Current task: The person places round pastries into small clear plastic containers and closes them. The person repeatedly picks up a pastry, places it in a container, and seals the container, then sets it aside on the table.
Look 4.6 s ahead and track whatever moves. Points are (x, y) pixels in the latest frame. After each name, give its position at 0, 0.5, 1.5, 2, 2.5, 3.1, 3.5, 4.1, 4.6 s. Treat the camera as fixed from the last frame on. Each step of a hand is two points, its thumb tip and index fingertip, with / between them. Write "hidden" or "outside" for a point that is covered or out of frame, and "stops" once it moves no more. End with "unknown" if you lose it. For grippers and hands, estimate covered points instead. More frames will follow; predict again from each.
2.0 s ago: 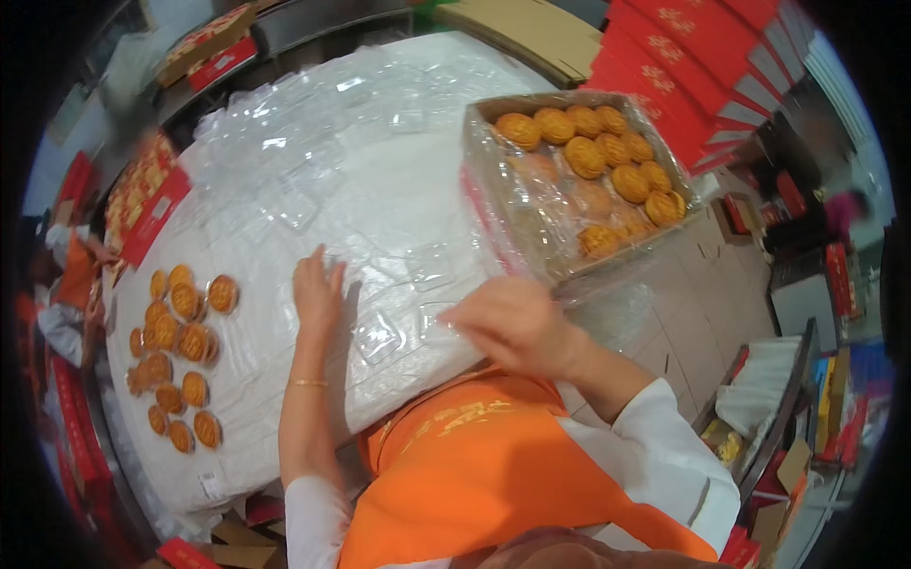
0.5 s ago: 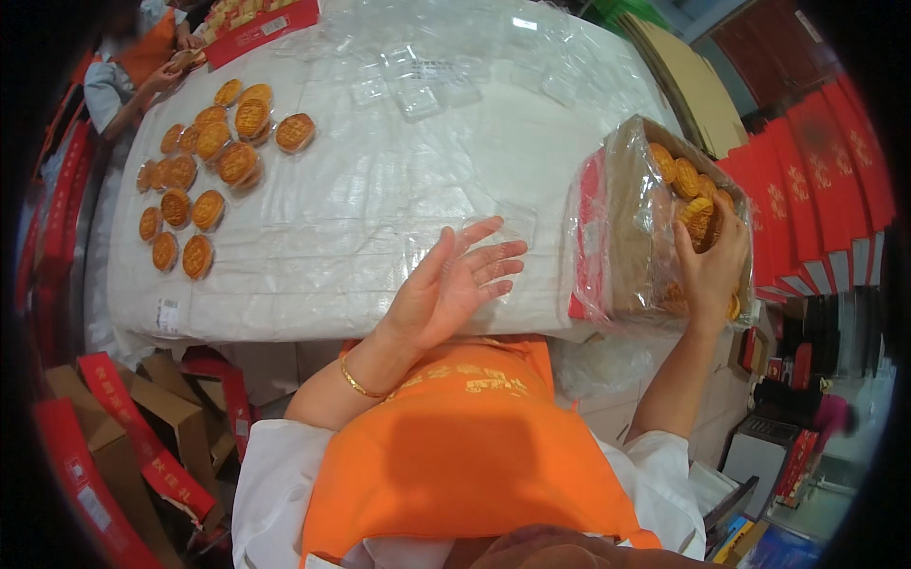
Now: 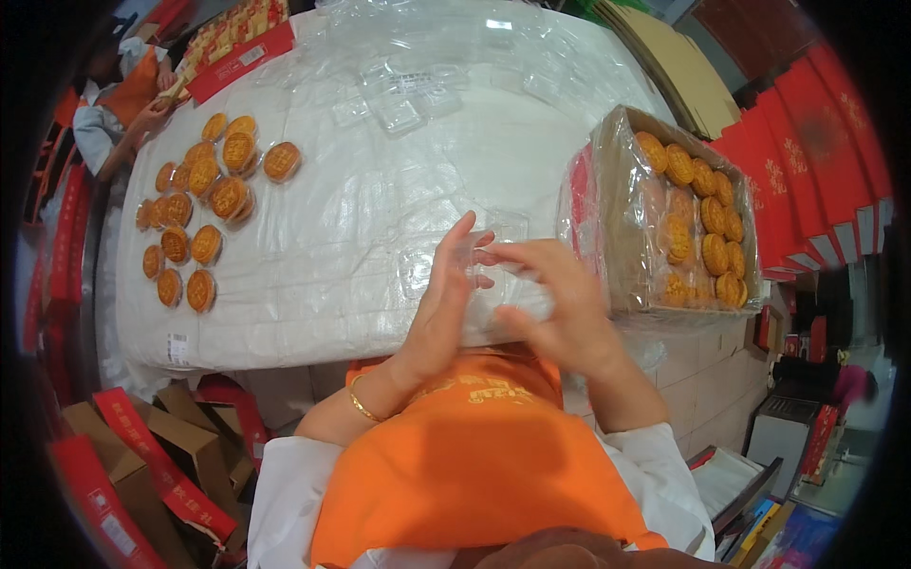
round golden mooncake: (678, 239) (678, 239) (539, 268) (403, 266) (280, 275) (205, 231) (205, 223) (206, 208) (206, 208)
small clear plastic container: (474, 267) (480, 282) (477, 286) (403, 267) (284, 276) (207, 233) (208, 225) (208, 211) (208, 211)
left hand: (449, 268)/(469, 218) (428, 253)/(482, 229) (442, 247)/(495, 229) (424, 272)/(437, 227) (291, 268)/(298, 243) (200, 217)/(192, 228) (205, 220)/(199, 238) (195, 212)/(175, 232) (516, 243)/(522, 196)
right hand: (500, 300)/(507, 257) (469, 334)/(463, 297) (510, 315)/(532, 247) (414, 324)/(412, 258) (358, 279)/(340, 256) (391, 301)/(377, 292) (441, 305)/(426, 302) (528, 309)/(517, 301) (528, 343)/(520, 334)

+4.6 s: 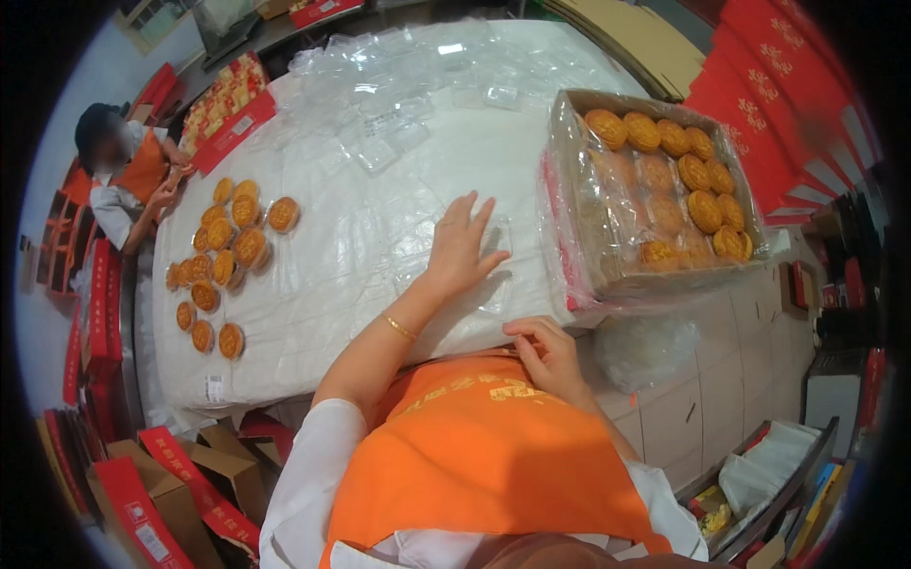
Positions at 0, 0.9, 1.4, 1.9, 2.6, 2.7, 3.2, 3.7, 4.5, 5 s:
round golden mooncake: (705, 211) (710, 201) (481, 256) (462, 268) (469, 264) (458, 263) (224, 240) (231, 232) stops
small clear plastic container: (487, 239) (462, 263) (471, 263) (462, 271) (471, 268) (459, 265) (225, 242) (233, 235) stops
small clear plastic container: (413, 273) (413, 273) (413, 273) (413, 273) (413, 273) (413, 273) (413, 273) (413, 273) (414, 286) (453, 277)
left hand: (499, 245)/(493, 200) (413, 219)/(478, 211) (430, 234)/(483, 216) (466, 261)/(484, 239) (474, 270)/(463, 236) (465, 268)/(458, 236) (216, 241)/(205, 245) (220, 231)/(201, 246) (440, 296)/(424, 254) (422, 237)/(473, 242)
right hand: (521, 337)/(512, 329) (703, 213)/(726, 178) (468, 296)/(466, 229) (476, 287)/(468, 234) (503, 267)/(491, 229) (494, 263)/(487, 222) (489, 297)/(475, 274) (474, 303)/(462, 292) (494, 308)/(488, 299) (670, 193)/(676, 178)

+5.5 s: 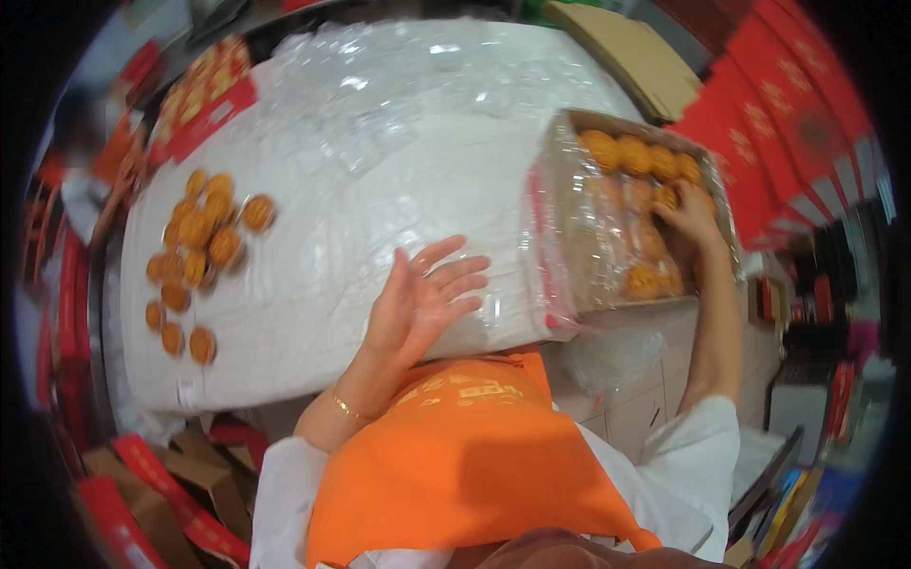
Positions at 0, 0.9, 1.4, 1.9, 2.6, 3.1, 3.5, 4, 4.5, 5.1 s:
round golden mooncake: (669, 199) (415, 298) (361, 315) (204, 375) (200, 319) (196, 308) (186, 312) stops
small clear plastic container: (434, 292) (413, 300) (363, 317) (207, 377) (202, 321) (197, 310) (189, 314) stops
small clear plastic container: hidden hidden hidden hidden hidden hidden (470, 308) (440, 315) (432, 320) (424, 309)
left hand: (396, 245)/(459, 240) (393, 275)/(424, 250) (367, 310)/(376, 280) (192, 371)/(193, 367) (186, 318)/(184, 318) (185, 306)/(168, 328) (289, 301)/(264, 281) (410, 279)/(438, 271) (400, 274)/(449, 281) (382, 266)/(432, 269)
right hand: (655, 206)/(671, 186) (410, 322)/(404, 276) (369, 348)/(344, 304) (394, 348)/(364, 320) (404, 351)/(383, 339) (402, 349)/(383, 338) (491, 289)/(488, 278) (450, 333)/(446, 326) (646, 248)/(653, 233) (683, 266)/(707, 248)

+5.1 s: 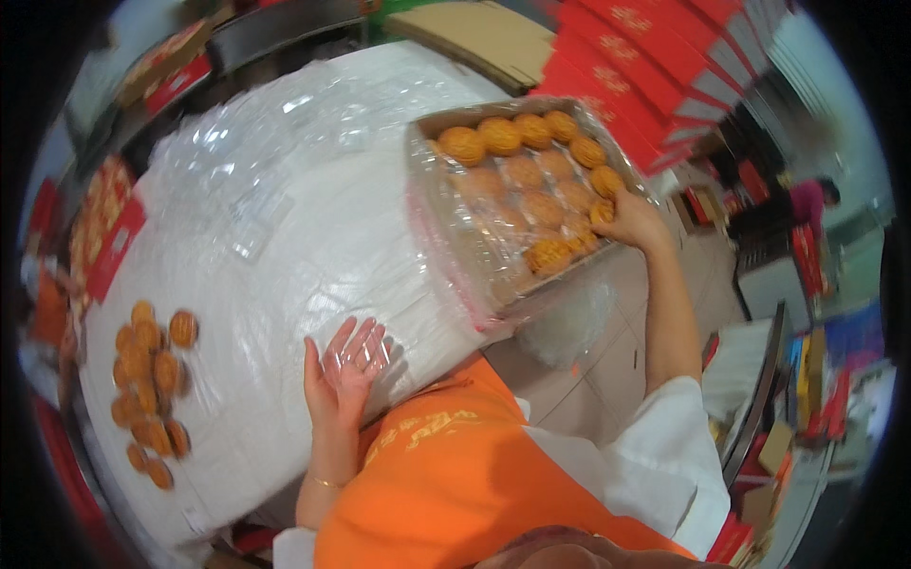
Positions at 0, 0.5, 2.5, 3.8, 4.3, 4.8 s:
round golden mooncake: (605, 215) (347, 358) (147, 449) (141, 452) stops
small clear plastic container: (356, 363) (337, 364) (149, 451) stops
small clear plastic container: hidden hidden hidden (323, 337) (309, 356) (313, 375)
left hand: (307, 335)/(355, 320) (302, 343)/(344, 321) (140, 446)/(136, 467) (337, 349)/(310, 296) (322, 359)/(298, 322) (331, 388)/(301, 333)
right hand: (599, 226)/(618, 199) (370, 381)/(336, 324) (394, 345)/(379, 338) (353, 349)/(334, 333) (344, 379)/(338, 372) (354, 411)/(348, 397)

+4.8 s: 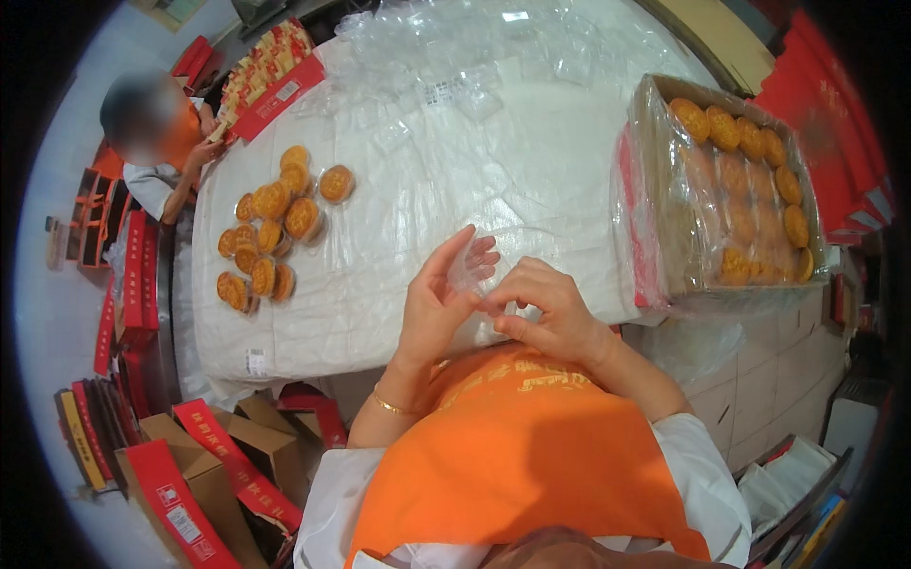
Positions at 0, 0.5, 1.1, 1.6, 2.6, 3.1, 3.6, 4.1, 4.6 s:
round golden mooncake: (796, 225) (796, 225) (796, 225) (796, 225) (796, 225) (796, 225) (796, 225) (786, 217) (717, 234)
small clear plastic container: (467, 273) (481, 277) (491, 268) (498, 270) (504, 282) (494, 282) (457, 264) (495, 264) (524, 276)
small clear plastic container: hidden hidden hidden (490, 298) (494, 307) (484, 301) (514, 218) stops
left hand: (477, 294)/(469, 228) (492, 305)/(476, 232) (504, 312)/(476, 237) (509, 310)/(485, 236) (504, 313)/(491, 245) (502, 312)/(493, 243) (420, 258)/(440, 221) (441, 235)/(490, 224) (484, 235)/(527, 232)
right hand: (494, 326)/(495, 309) (501, 321)/(499, 310) (506, 307)/(509, 297) (510, 302)/(512, 298) (511, 307)/(513, 303) (509, 308)/(511, 301) (623, 253)/(633, 219) (770, 216)/(794, 210) (681, 262)/(734, 191)

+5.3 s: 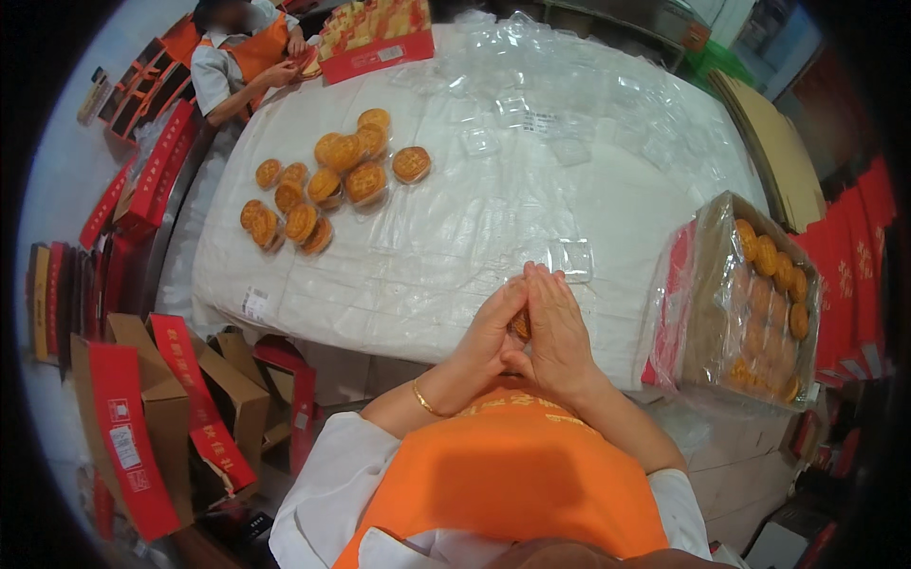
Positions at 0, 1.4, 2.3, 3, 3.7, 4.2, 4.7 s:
round golden mooncake: (522, 321) hidden hidden (377, 238) stops
round golden mooncake: (791, 391) (791, 391) (764, 332) (617, 307) (583, 316) (577, 310) (568, 308)
small clear plastic container: (520, 321) hidden hidden (378, 241) stops
small clear plastic container: (569, 260) (555, 254) (590, 307) (584, 311) (557, 324) (560, 321) (561, 309)
left hand: (525, 284)/(549, 276) (564, 266)/(566, 227) (575, 260)/(610, 275) (553, 278)/(604, 281) (572, 314)/(580, 305) (567, 319)/(580, 297) (550, 308)/(573, 277)
right hand: (501, 347)/(528, 277) (653, 324)/(657, 310) (758, 357)/(783, 339) (616, 332)/(637, 307) (597, 338)/(607, 310) (590, 335)/(596, 312) (590, 337)/(586, 314)

